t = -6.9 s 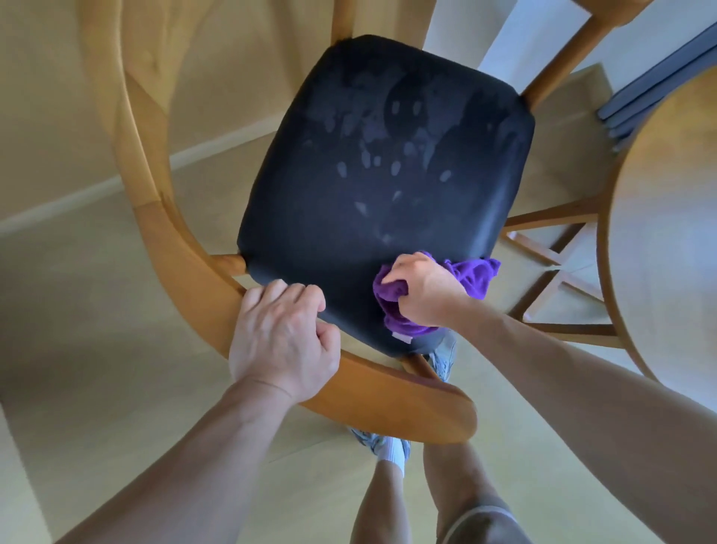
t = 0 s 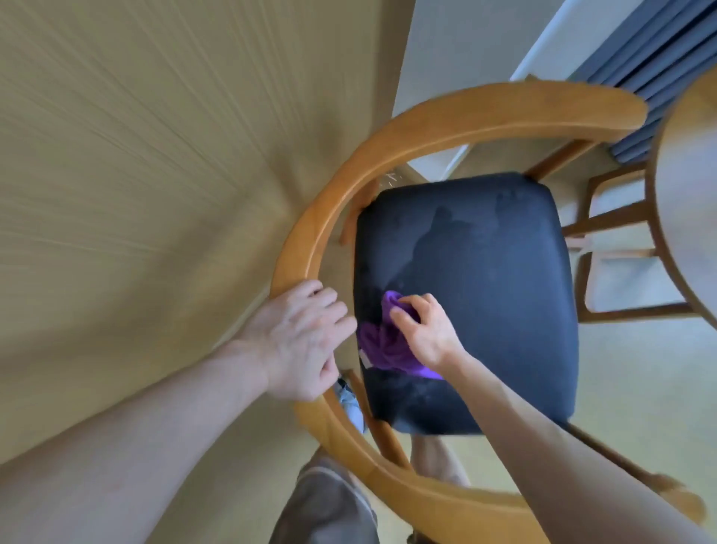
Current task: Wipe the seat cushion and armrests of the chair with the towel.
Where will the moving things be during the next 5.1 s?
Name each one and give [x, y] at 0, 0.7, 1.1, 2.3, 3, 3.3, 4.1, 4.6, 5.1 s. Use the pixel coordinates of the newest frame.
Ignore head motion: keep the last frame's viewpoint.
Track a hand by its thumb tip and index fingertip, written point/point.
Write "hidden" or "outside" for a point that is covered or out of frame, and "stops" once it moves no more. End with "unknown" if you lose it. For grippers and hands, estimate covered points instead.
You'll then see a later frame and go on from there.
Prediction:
purple towel: [394, 339] [515, 442] outside outside [605, 522] [620, 517] [595, 506] [587, 503] [582, 507]
left hand: [330, 351]/[326, 337] [503, 469]/[499, 443] outside outside [629, 515]/[589, 469] [632, 499]/[582, 482] [615, 515]/[564, 492] [617, 530]/[561, 483] [616, 525]/[559, 487]
right hand: [394, 308]/[393, 309] [573, 505]/[581, 497] outside outside [657, 485]/[657, 476] [672, 466]/[664, 480] [652, 451]/[645, 465] [654, 459]/[640, 458] [641, 475]/[640, 483]

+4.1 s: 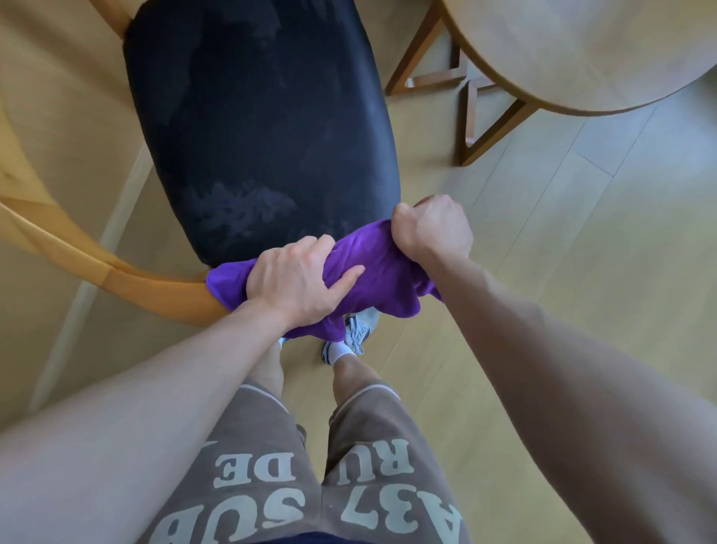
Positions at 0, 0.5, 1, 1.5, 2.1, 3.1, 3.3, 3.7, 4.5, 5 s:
purple towel: [356, 271] [346, 269] [340, 273] [334, 271] [265, 295] [284, 279] [295, 287] [287, 290] [247, 294] [85, 245]
left hand: [357, 267]/[322, 263] [360, 279]/[326, 259] [360, 275]/[325, 264] [346, 290]/[318, 258] [257, 337]/[253, 253] [282, 279]/[256, 269] [284, 327]/[267, 265] [271, 321]/[250, 264] [224, 320]/[215, 265] [32, 218]/[73, 210]
right hand: [412, 212]/[413, 230] [404, 214]/[403, 222] [391, 231]/[401, 243] [400, 229]/[403, 219] [306, 324]/[310, 254] [307, 266]/[317, 242] [343, 313]/[325, 246] [334, 321]/[332, 253] [274, 331]/[288, 266] [123, 288]/[146, 278]

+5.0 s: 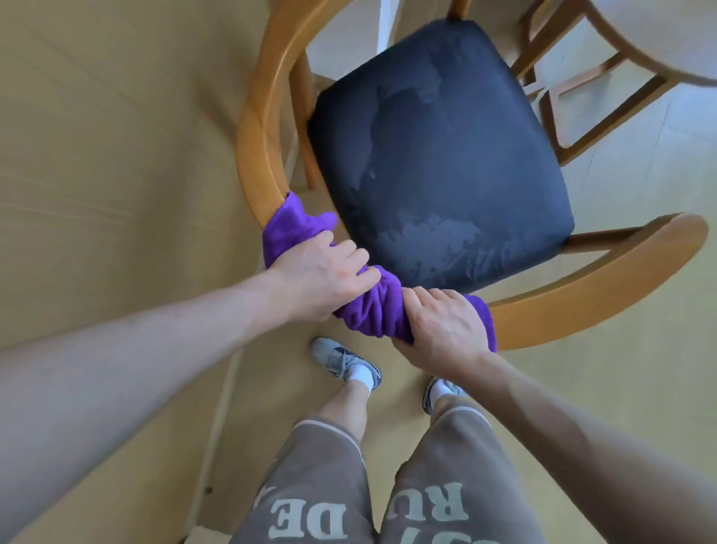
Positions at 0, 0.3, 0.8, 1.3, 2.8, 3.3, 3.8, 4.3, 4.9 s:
purple towel: [367, 297] [377, 299] [380, 305] [451, 319] [291, 222] [290, 220] [304, 234] [365, 295] [302, 263]
left hand: [336, 281]/[358, 268] [345, 289]/[363, 272] [353, 292]/[372, 274] [419, 327]/[430, 300] [250, 191]/[293, 188] [254, 179]/[285, 177] [265, 254]/[297, 185] [334, 245]/[244, 209] [297, 194]/[289, 207]
right hand: [399, 331]/[415, 317] [394, 329]/[415, 318] [386, 329]/[411, 316] [477, 353]/[479, 306] [288, 264]/[308, 243] [289, 272]/[314, 250] [315, 291]/[337, 267] [390, 330]/[391, 307] [324, 290]/[307, 260]

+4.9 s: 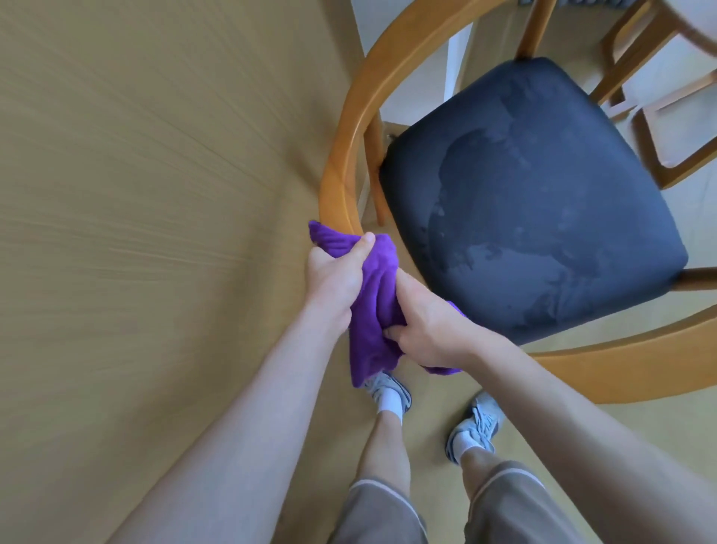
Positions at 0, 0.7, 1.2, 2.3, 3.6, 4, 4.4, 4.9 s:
purple towel: [374, 301] [346, 227] [341, 205] [352, 167] [406, 51] [438, 34] [459, 24] outside
left hand: [371, 238]/[363, 249] [360, 176]/[348, 165] [368, 150]/[357, 137] [392, 97]/[364, 69] [411, 92]/[382, 29] [439, 64]/outside [479, 18]/outside [469, 43]/outside
right hand: [395, 327]/[379, 298] [333, 251]/[354, 234] [321, 222]/[345, 212] [320, 153]/[333, 161] outside outside outside outside

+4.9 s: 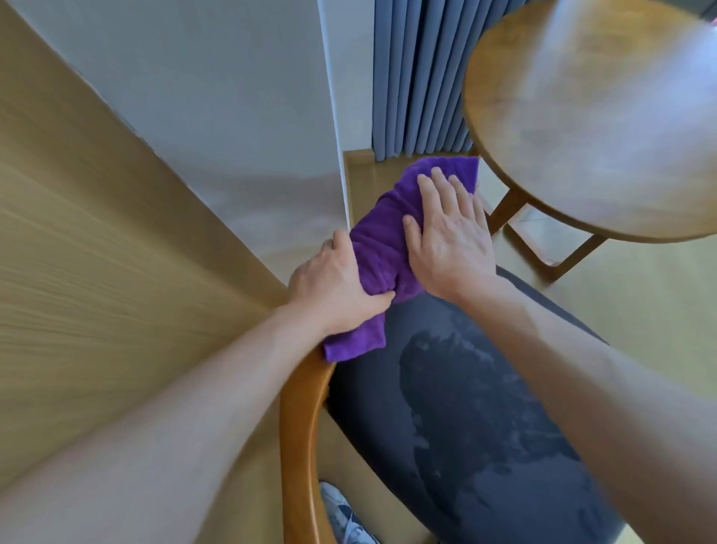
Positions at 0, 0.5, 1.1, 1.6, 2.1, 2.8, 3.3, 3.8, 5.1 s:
purple towel: [388, 249] [389, 253] [390, 243] [384, 253] [383, 256] [373, 265] [376, 260] [315, 373] outside
left hand: [401, 293]/[351, 242] [414, 268]/[386, 232] [411, 263]/[362, 214] [390, 287]/[351, 247] [418, 269]/[379, 258] [399, 306]/[334, 242] [385, 268]/[360, 271] [327, 412]/[287, 403] outside
right hand: [409, 216]/[425, 182] [400, 192]/[399, 199] [412, 192]/[404, 181] [401, 204]/[398, 192] [391, 172]/[411, 199] [386, 225]/[376, 193] [373, 192]/[393, 220] [299, 332]/[303, 320] outside

